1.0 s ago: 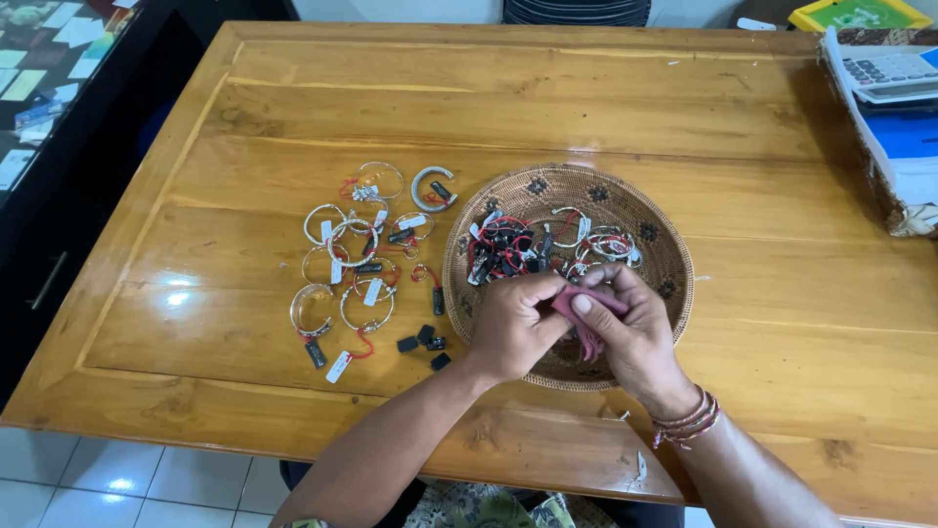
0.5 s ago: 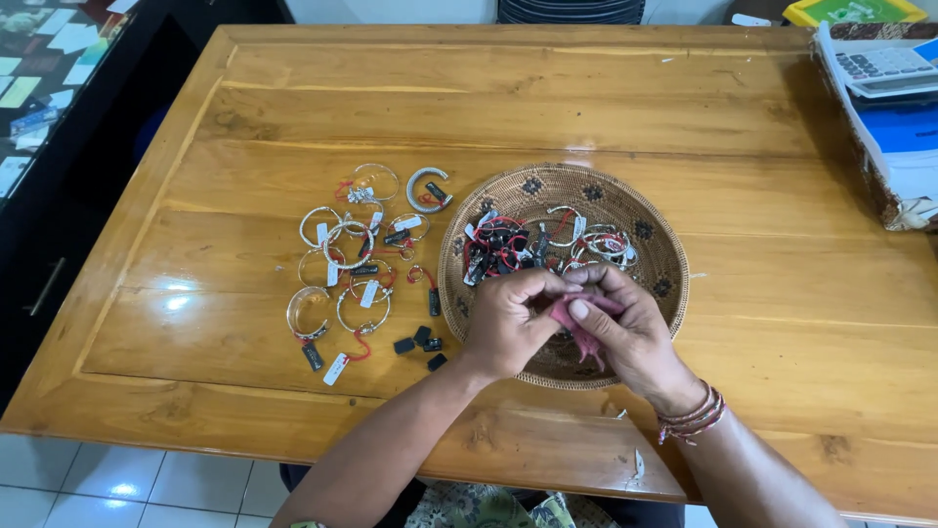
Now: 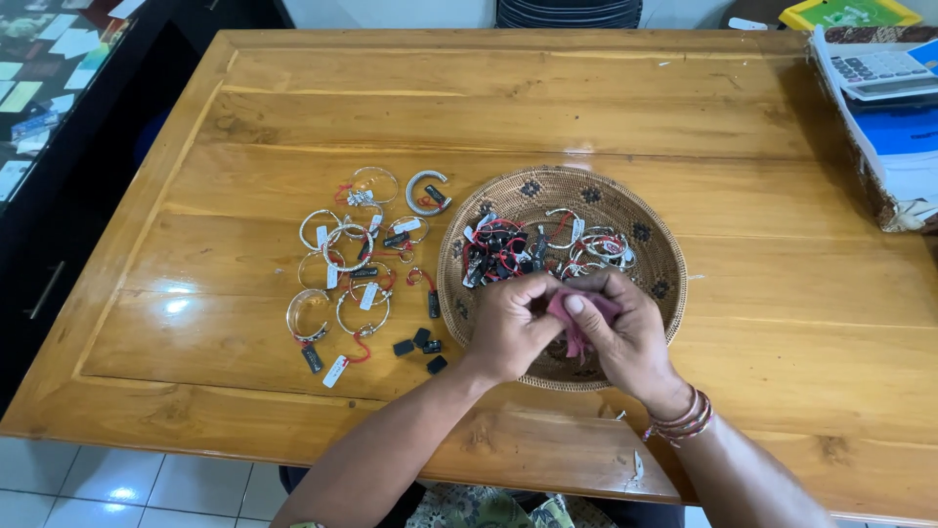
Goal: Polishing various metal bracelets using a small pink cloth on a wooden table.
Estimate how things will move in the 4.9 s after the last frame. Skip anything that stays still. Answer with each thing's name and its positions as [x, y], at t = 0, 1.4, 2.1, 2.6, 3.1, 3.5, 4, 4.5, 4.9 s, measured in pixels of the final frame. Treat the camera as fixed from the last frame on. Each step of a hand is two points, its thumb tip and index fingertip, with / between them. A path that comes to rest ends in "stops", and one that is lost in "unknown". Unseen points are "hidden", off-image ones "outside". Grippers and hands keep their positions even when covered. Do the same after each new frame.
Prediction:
small pink polishing cloth: [577, 314] [579, 318] [575, 311] [584, 320] [581, 315] [579, 313] [570, 300] [568, 322] [564, 328]
silver bracelet with tag: hidden [573, 276] [569, 290] [566, 300] [562, 302] [561, 306] [559, 310] stops
left hand: [576, 304]/[576, 308] [577, 307]/[580, 307] [572, 307]/[571, 317] [573, 307]/[564, 306] [569, 302]/[565, 301] [563, 303]/[563, 291] [576, 294]/[572, 306] [582, 312]/[575, 320] [581, 310]/[578, 314]
right hand: [572, 301]/[566, 292] [582, 301]/[571, 284] [571, 299]/[566, 295] [570, 285]/[562, 315] [571, 290]/[561, 306] [567, 295]/[561, 306] [573, 295]/[567, 293] [575, 313]/[557, 292] [561, 328]/[559, 301]

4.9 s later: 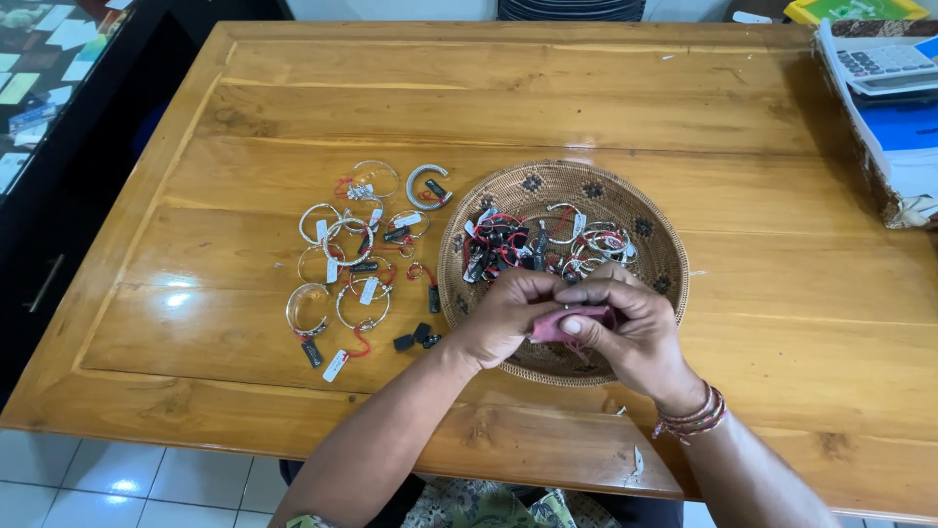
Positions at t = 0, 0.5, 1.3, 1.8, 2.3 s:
right hand: [561, 322]/[560, 296] [561, 312]/[560, 291] [571, 303]/[565, 294] [587, 308]/[581, 311] [568, 316]/[566, 294]

